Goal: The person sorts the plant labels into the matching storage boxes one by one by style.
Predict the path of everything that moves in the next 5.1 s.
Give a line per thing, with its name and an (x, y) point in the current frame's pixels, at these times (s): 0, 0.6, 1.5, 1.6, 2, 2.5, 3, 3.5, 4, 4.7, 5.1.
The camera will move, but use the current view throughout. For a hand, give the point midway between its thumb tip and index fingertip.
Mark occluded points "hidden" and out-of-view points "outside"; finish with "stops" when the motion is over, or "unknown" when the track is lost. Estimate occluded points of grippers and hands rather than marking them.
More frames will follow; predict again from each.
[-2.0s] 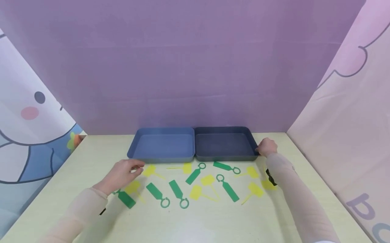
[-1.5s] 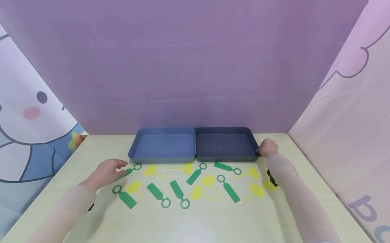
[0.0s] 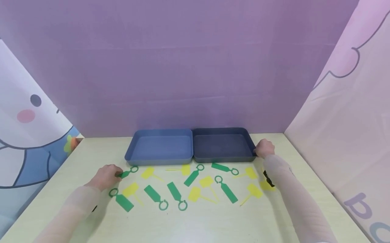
green plant label with ring: hidden (124, 175) (123, 176) (123, 175) (127, 168) (135, 165) (141, 163) (146, 160) (153, 155) (166, 150) (173, 150)

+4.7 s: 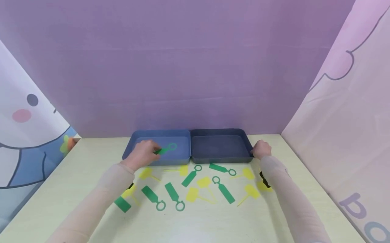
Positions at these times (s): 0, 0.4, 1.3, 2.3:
green plant label with ring: (163, 151) (171, 150) (189, 148) (199, 139)
left hand: (160, 154) (168, 154) (185, 152) (197, 141)

